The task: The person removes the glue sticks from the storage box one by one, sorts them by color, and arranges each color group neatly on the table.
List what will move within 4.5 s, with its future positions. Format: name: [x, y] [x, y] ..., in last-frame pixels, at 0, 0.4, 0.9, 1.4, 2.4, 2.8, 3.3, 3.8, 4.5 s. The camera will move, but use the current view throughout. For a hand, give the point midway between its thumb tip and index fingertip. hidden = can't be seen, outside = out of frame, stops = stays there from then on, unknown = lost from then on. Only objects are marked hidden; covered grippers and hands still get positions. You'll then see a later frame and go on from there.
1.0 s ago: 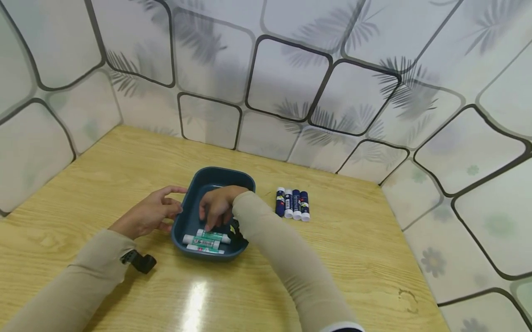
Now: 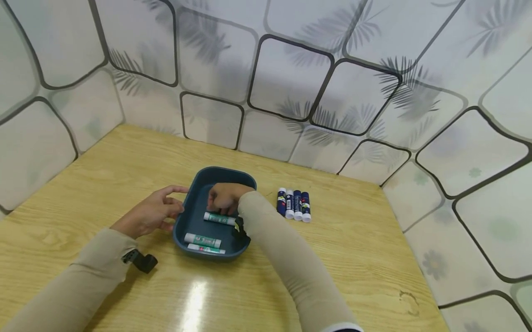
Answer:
green and white glue stick: [219, 219] [219, 219] [217, 216] [214, 203] [260, 194] [278, 205] [292, 221] [292, 230] [289, 233]
right hand: [209, 210] [212, 215] [211, 213] [208, 196] [255, 184] [277, 195] [292, 211] [293, 219] [290, 223]

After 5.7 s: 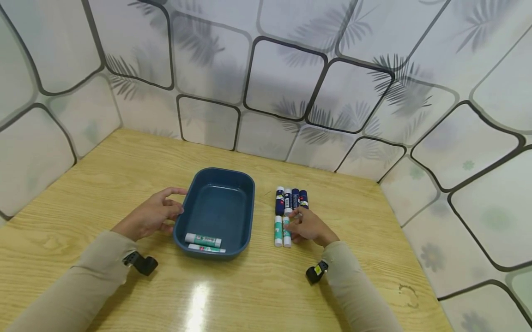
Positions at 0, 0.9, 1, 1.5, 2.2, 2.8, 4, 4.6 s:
green and white glue stick: [204, 240] [204, 240] [204, 240] [204, 240] [204, 240] [204, 240] [203, 237] [208, 224]
right hand: [287, 222] [287, 202] [283, 199] [266, 189] [238, 187] [210, 200] [196, 228] [199, 219]

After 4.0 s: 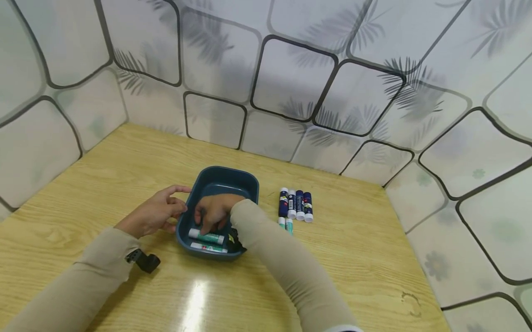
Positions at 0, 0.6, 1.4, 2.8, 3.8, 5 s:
green and white glue stick: [206, 236] [211, 223] [210, 220] [243, 192] [292, 207] [304, 230]
right hand: [200, 227] [203, 218] [203, 215] [238, 183] [289, 195] [303, 218]

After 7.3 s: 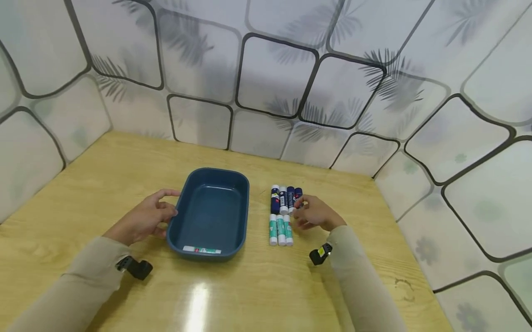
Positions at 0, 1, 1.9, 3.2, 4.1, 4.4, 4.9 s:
right hand: [293, 211] [275, 189] [250, 182] [210, 197] [187, 212] [182, 222] [184, 219]

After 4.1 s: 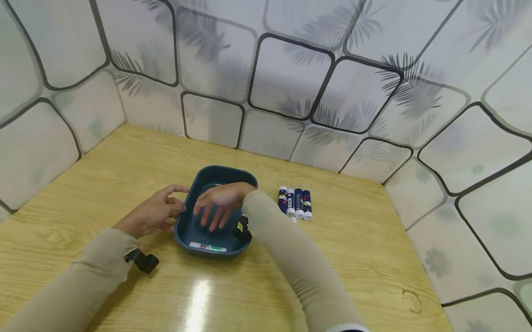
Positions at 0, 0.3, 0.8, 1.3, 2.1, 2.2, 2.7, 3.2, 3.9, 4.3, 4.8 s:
green and white glue stick: [208, 247] [208, 247] [211, 241] [210, 241] [211, 239] [212, 234] [213, 231] [213, 231] [212, 230] [210, 228] [211, 226]
right hand: [196, 209] [191, 218] [193, 216] [198, 221] [196, 217] [199, 214] [201, 218] [205, 226] [203, 226] [202, 222] [204, 216]

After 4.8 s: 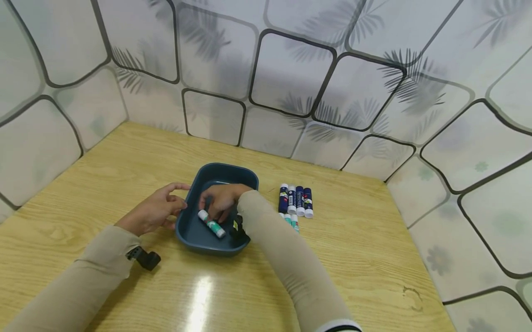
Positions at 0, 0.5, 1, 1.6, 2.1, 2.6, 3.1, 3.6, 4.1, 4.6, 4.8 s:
green and white glue stick: [212, 223] [205, 234] [212, 227] [210, 219] [213, 206] [225, 195] [245, 190] [271, 194] [292, 205] [304, 215] [306, 220]
right hand: [205, 214] [199, 220] [200, 218] [200, 212] [206, 196] [219, 185] [241, 177] [269, 181] [293, 194] [304, 204] [307, 208]

